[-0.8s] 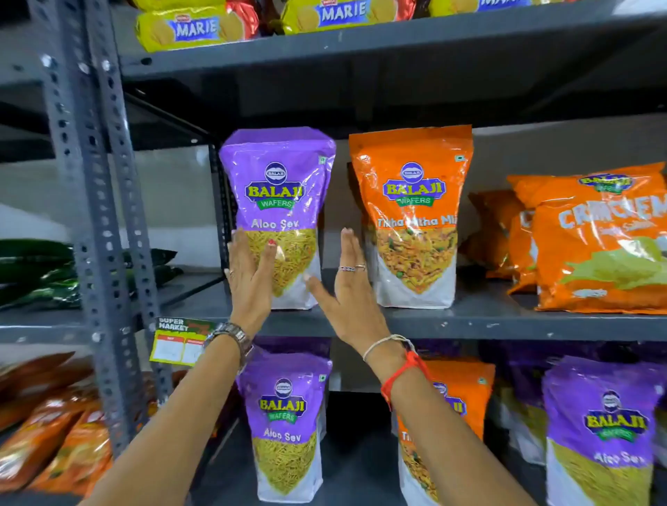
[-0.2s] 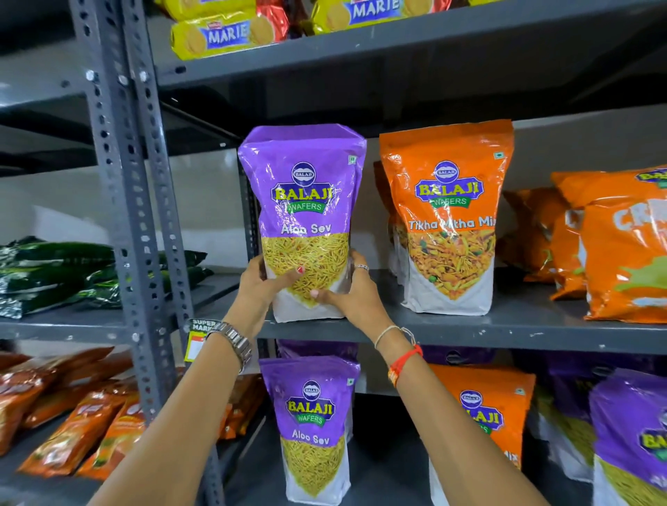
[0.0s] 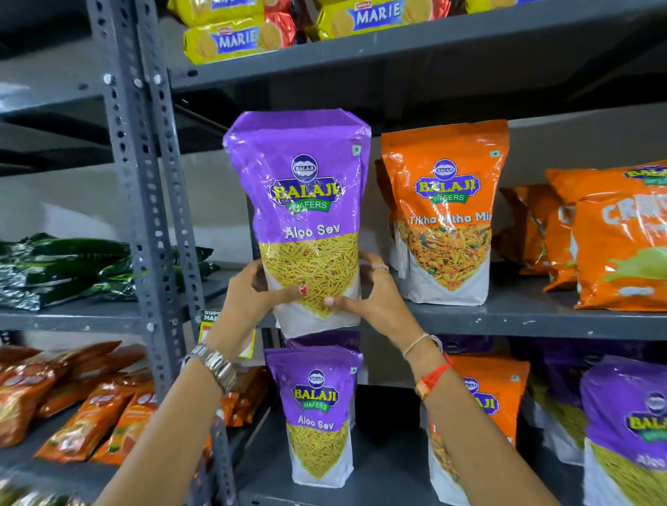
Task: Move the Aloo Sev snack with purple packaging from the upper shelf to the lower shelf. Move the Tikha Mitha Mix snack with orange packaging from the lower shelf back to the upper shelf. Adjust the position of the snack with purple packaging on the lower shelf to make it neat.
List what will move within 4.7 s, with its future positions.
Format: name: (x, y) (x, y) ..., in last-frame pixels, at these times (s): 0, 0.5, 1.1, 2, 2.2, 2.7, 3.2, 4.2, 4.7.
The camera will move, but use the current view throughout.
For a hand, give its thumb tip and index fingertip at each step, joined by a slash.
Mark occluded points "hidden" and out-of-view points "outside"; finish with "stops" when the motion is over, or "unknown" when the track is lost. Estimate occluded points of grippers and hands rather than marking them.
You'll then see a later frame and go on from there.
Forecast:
purple Aloo Sev snack bag: (304, 223) (334, 361) (379, 434) (374, 420) stops
orange Tikha Mitha Mix snack bag: (479, 419) (479, 419) (479, 419) (479, 419) (470, 417) (488, 436) (440, 320) (312, 222) (315, 284)
left hand: (308, 294)/(291, 266) (346, 461)/(307, 408) outside/(353, 481) (465, 477)/(430, 447) (462, 459)/(435, 434) (469, 476)/(447, 455) (414, 370)/(394, 350) (298, 248)/(287, 252) (291, 281)/(275, 274)
right hand: (324, 304)/(349, 257) (363, 464)/(372, 400) outside/(409, 463) (481, 481)/(522, 462) (477, 482)/(500, 453) outside/(519, 485) (449, 408)/(473, 377) (319, 263)/(341, 249) (368, 311)/(383, 291)

